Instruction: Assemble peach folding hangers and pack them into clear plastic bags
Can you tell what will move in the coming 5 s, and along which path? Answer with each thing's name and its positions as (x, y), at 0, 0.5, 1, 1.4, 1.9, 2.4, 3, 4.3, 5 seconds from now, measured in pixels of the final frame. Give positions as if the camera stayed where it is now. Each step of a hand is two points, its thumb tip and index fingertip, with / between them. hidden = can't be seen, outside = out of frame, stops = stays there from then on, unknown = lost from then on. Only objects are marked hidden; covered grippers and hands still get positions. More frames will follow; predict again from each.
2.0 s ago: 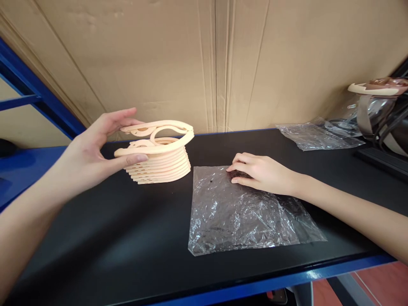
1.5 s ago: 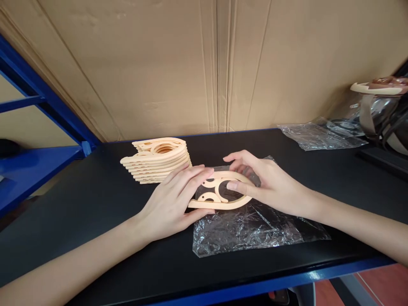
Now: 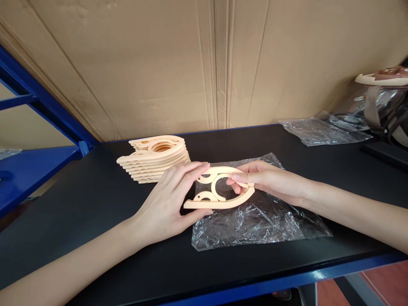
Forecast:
peach folding hanger: (221, 187) (233, 194) (233, 186) (227, 183) (223, 182) (224, 187) (224, 187) (222, 195) (219, 197)
left hand: (210, 205)/(212, 168) (210, 210)/(214, 172) (225, 247)/(245, 231) (219, 227)/(223, 223) (204, 197)/(212, 183) (207, 204)/(211, 170) (206, 205)/(208, 170) (211, 205)/(211, 173) (219, 204)/(216, 217)
right hand: (231, 178)/(238, 193) (232, 175)/(227, 183) (232, 164)/(228, 173) (231, 169)/(229, 181) (232, 173)/(230, 185) (230, 178)/(238, 194) (230, 180)/(235, 194) (226, 209)/(210, 174) (225, 208)/(211, 180)

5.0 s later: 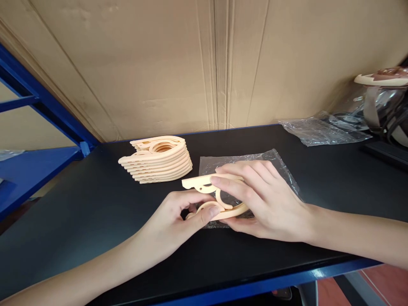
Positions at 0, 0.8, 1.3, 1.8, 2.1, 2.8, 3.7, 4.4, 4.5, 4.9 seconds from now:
peach folding hanger: (220, 196) (221, 194) (273, 153) (285, 166) (270, 169) (263, 171) (244, 171) (227, 173) (224, 173) (220, 170)
left hand: (219, 204)/(216, 216) (218, 203)/(219, 211) (211, 210)/(221, 186) (213, 216)/(220, 185) (214, 218)/(221, 187) (214, 219)/(221, 189) (215, 221)/(223, 188) (214, 226)/(224, 191) (214, 226)/(224, 192) (215, 223)/(225, 195)
right hand: (226, 208)/(212, 180) (225, 209)/(212, 175) (274, 167)/(257, 135) (289, 172)/(266, 146) (274, 183)/(251, 145) (277, 178)/(256, 143) (258, 180)/(246, 145) (247, 178)/(238, 150) (246, 178)/(237, 151) (241, 169)/(238, 147)

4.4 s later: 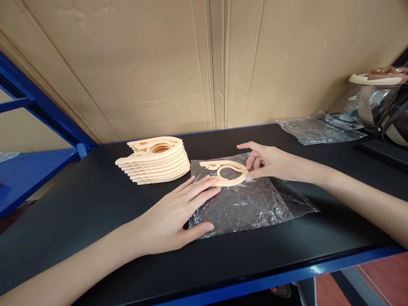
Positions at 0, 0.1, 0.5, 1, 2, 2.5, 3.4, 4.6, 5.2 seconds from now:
peach folding hanger: (224, 173) (221, 173) (217, 170) (216, 170) (217, 170) (222, 171) stops
peach folding hanger: (151, 149) (151, 149) (151, 149) (151, 149) (151, 149) (151, 149) (151, 149) (154, 143) (216, 191)
left hand: (212, 225)/(222, 191) (212, 226)/(222, 191) (213, 223)/(222, 194) (212, 222)/(224, 199) (207, 222)/(231, 202) (206, 227)/(235, 205) (214, 231)/(228, 193) (158, 159)/(149, 125) (216, 209)/(212, 169)
right hand: (245, 178)/(236, 150) (243, 177)/(234, 151) (239, 169)/(236, 147) (236, 178)/(228, 142) (259, 149)/(245, 137) (235, 193)/(221, 175) (237, 191)/(223, 168) (239, 176)/(228, 157) (224, 217)/(208, 169)

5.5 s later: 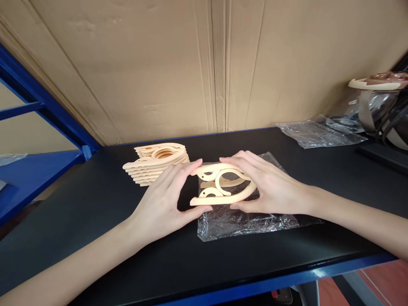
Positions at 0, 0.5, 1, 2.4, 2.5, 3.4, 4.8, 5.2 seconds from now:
peach folding hanger: (224, 184) (228, 184) (264, 150) (313, 192) (307, 191) (268, 193) (247, 204) (247, 206)
right hand: (233, 204)/(218, 161) (230, 204)/(214, 165) (263, 169)/(253, 134) (317, 207)/(293, 165) (312, 207)/(288, 165) (276, 210)/(259, 172) (274, 212)/(259, 177) (276, 211)/(260, 178)

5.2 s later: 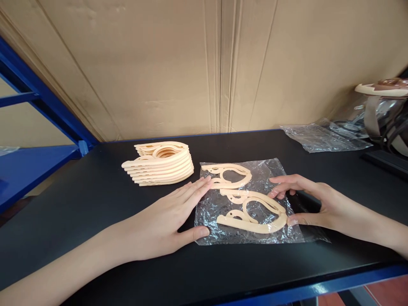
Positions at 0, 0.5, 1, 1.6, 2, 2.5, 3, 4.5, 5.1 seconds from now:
peach folding hanger: (253, 211) (250, 214) (250, 218) (241, 212) (233, 210) (233, 211) (235, 210) (235, 216) (234, 220)
right hand: (284, 218)/(267, 182) (284, 226)/(264, 186) (281, 240)/(261, 191) (270, 229)/(252, 188) (260, 227)/(244, 179) (261, 228)/(244, 180) (264, 228)/(246, 180) (268, 230)/(251, 200) (271, 191)/(266, 184)

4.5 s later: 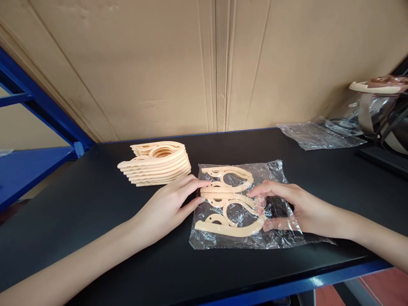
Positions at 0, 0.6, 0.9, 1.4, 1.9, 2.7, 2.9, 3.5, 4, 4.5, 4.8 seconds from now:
peach folding hanger: (154, 154) (154, 154) (154, 154) (154, 154) (156, 150) (237, 181) (255, 160) (246, 172) (270, 155) (300, 174) (287, 177)
left hand: (204, 198)/(211, 187) (202, 199)/(210, 189) (193, 190)/(202, 175) (149, 163)/(147, 134) (150, 162)/(146, 132) (215, 205)/(211, 166) (202, 201)/(206, 199) (205, 207)/(200, 206) (203, 204)/(199, 205) (208, 210)/(214, 186) (207, 215)/(214, 188)
right hand: (264, 227)/(247, 198) (267, 188)/(262, 182) (276, 162)/(274, 159) (265, 147)/(272, 151) (269, 149)/(270, 152) (246, 201)/(231, 160) (253, 180)/(246, 145) (248, 190)/(239, 154) (269, 173)/(260, 137) (305, 185)/(280, 152) (294, 192)/(268, 158)

